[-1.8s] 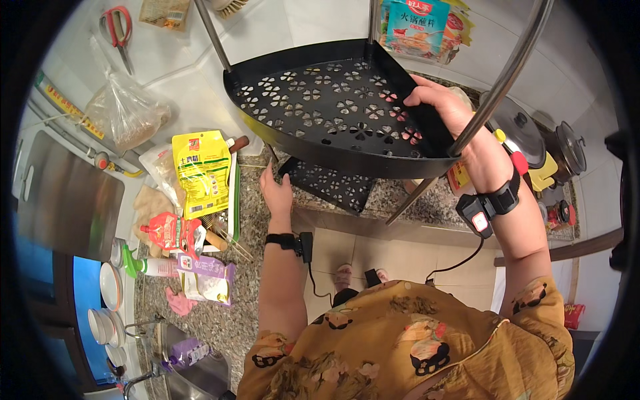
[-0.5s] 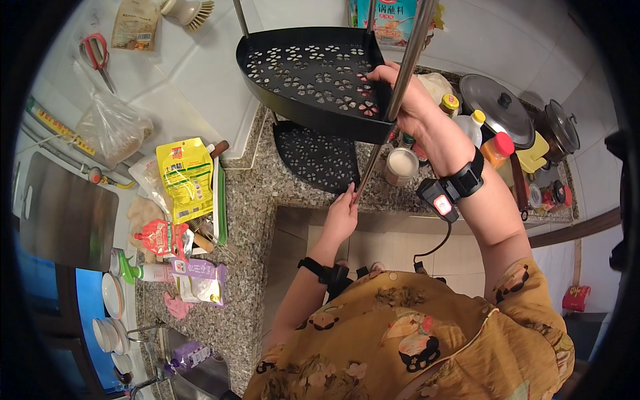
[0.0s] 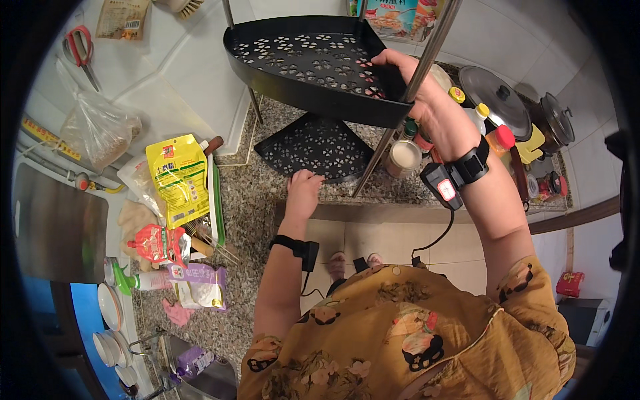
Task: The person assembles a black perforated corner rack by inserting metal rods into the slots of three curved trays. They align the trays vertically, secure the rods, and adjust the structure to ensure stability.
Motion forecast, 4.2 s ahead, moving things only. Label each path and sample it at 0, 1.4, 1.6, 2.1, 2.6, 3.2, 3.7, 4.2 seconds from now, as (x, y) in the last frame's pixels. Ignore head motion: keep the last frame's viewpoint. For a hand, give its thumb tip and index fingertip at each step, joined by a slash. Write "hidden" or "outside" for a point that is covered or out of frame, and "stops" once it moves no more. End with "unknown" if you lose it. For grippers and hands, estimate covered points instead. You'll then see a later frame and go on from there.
black perforated corner tray with metal rods: (315, 68) (317, 76) (320, 76) (319, 81) stops
black perforated corner base tray: (315, 147) (325, 160) stops
left hand: (316, 183)/(320, 178) (276, 143)/(261, 133) (276, 142)/(262, 133) (273, 144)/(262, 131) (272, 142)/(266, 135) (272, 139)/(266, 137) stops

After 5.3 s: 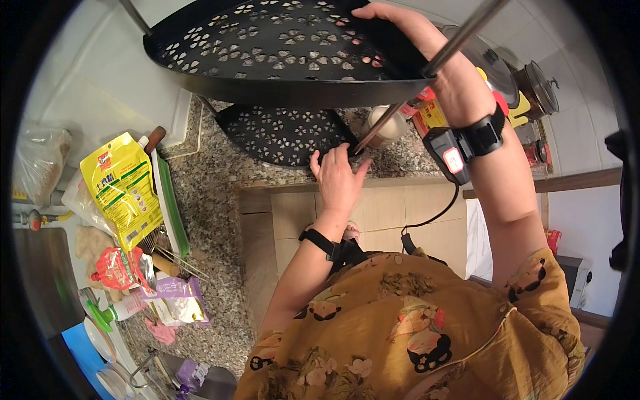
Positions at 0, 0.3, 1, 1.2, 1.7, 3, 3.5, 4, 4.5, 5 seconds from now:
black perforated corner tray with metal rods: (285, 50) (288, 43) (285, 38) (285, 40) (285, 41) (288, 41) (287, 36) (284, 45) (266, 49) (283, 20)
left hand: (367, 160)/(348, 146) (356, 157)/(344, 156) (357, 162)/(343, 161) (356, 162)/(344, 163) (353, 161)/(344, 164) (352, 159)/(347, 154) (355, 157)/(346, 157) (352, 159)/(346, 157) (355, 150)/(347, 152) (332, 164)/(319, 145)
right hand: (360, 7)/(354, 19) (356, 10)/(354, 18) (350, 4)/(348, 16) (349, 5)/(349, 17) (350, 8)/(350, 19) (348, 13)/(347, 26) (353, 16)/(348, 24) (353, 24)/(347, 29) outside outside

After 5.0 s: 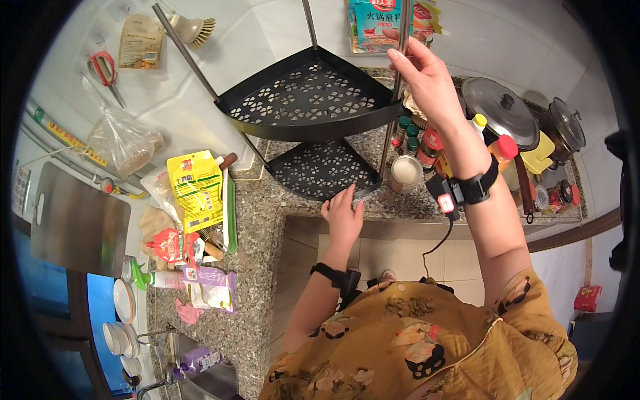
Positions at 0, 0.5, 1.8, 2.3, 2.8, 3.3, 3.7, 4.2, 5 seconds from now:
black perforated corner base tray: (322, 168) (328, 174) (333, 174) (334, 172) (333, 171) (334, 171) (335, 171) (337, 173) (343, 172)
left hand: (361, 202)/(352, 186) (321, 227)/(316, 217) (326, 238)/(323, 227) (328, 239)/(324, 229) (327, 240)/(324, 230) (329, 242)/(326, 232) (329, 242)/(326, 232) (330, 242)/(327, 232) (325, 216)/(309, 197)
right hand: (386, 53)/(382, 37) (390, 40)/(396, 25) (391, 45)/(394, 30) (391, 49)/(391, 33) (390, 51)/(391, 36) (389, 55)/(390, 40) (389, 58)/(390, 44) (393, 69)/(392, 55) (374, 96)/(377, 72)

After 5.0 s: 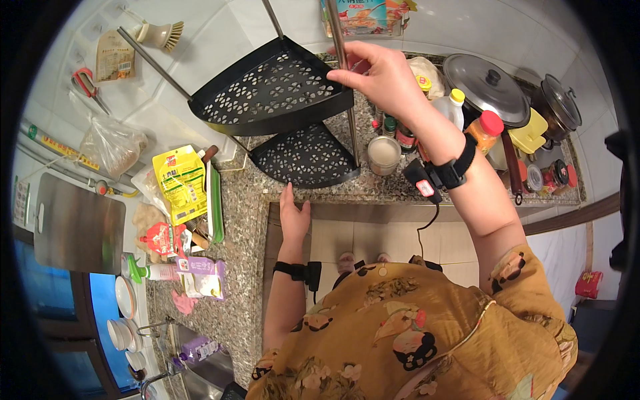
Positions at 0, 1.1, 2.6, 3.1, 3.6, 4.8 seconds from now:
black perforated corner tray with metal rods: (272, 92) (271, 101) (253, 94) (253, 90) (242, 109) (275, 80)
black perforated corner base tray: (304, 156) (306, 161) (283, 143) (277, 134) (274, 160) (318, 125)
left hand: (306, 202)/(289, 183) (296, 209)/(277, 194) (126, 87)/(142, 108) (129, 87)/(145, 108) (137, 98)/(147, 109) (177, 151)/(162, 151)
right hand: (330, 78)/(333, 54) (350, 74)/(345, 44) (262, 42)/(292, 75) (275, 42)/(301, 74) (231, 87)/(270, 108) (202, 125)/(222, 126)

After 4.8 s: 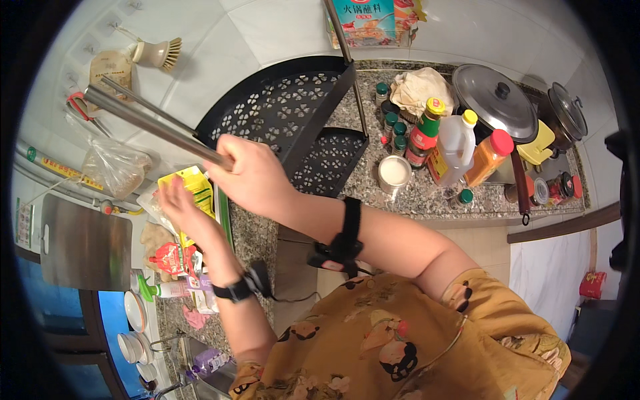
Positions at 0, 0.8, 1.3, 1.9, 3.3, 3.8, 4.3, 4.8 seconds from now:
black perforated corner tray with metal rods: (280, 112) (282, 120) (281, 125) (284, 124) (303, 118) (309, 124) (304, 123) (293, 106)
black perforated corner base tray: (328, 160) (315, 174) (312, 174) (310, 174) (310, 171) (311, 172) (311, 172) (309, 163)
left hand: (182, 184)/(166, 182) (264, 194)/(249, 191) (366, 181)/(358, 183) (364, 191)/(357, 190) (358, 201)/(354, 196) (359, 204)/(355, 199) (359, 196)/(356, 190) (280, 193)/(256, 188)
right hand: (207, 164)/(228, 164) (332, 64)/(330, 62) (323, 94)/(329, 96) (286, 18)/(305, 63) (345, 185)/(347, 175) (346, 167)/(355, 188) (349, 158)/(356, 179) (343, 157)/(353, 158)

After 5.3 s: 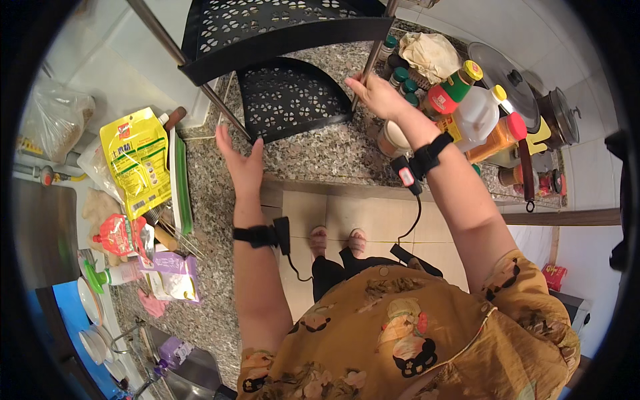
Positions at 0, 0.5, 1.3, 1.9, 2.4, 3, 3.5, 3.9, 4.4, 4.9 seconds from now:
black perforated corner tray with metal rods: (280, 25) (292, 30) (301, 56) (367, 40) (380, 40) (377, 42) (381, 47) (343, 33) (293, 18) (291, 38)
black perforated corner base tray: (290, 100) (305, 112) (292, 131) (303, 123) (303, 125) (303, 126) (303, 125) (298, 115) (283, 100) (287, 106)
left hand: (257, 138)/(233, 126) (287, 146)/(278, 133) (357, 160)/(349, 148) (345, 166)/(342, 149) (336, 171)/(340, 156) (333, 170)/(339, 157) (331, 168)/(338, 158) (318, 169)/(320, 159) (286, 150)/(263, 127) (328, 161)/(324, 146)
right hand: (342, 82)/(351, 84) (364, 104)/(381, 80) (376, 140)/(369, 129) (389, 44)/(388, 39) (403, 73)/(402, 71) (401, 82)/(398, 84) (394, 78)/(389, 83) (385, 61)/(380, 68) (340, 93)/(343, 106) (297, 133)/(308, 147)

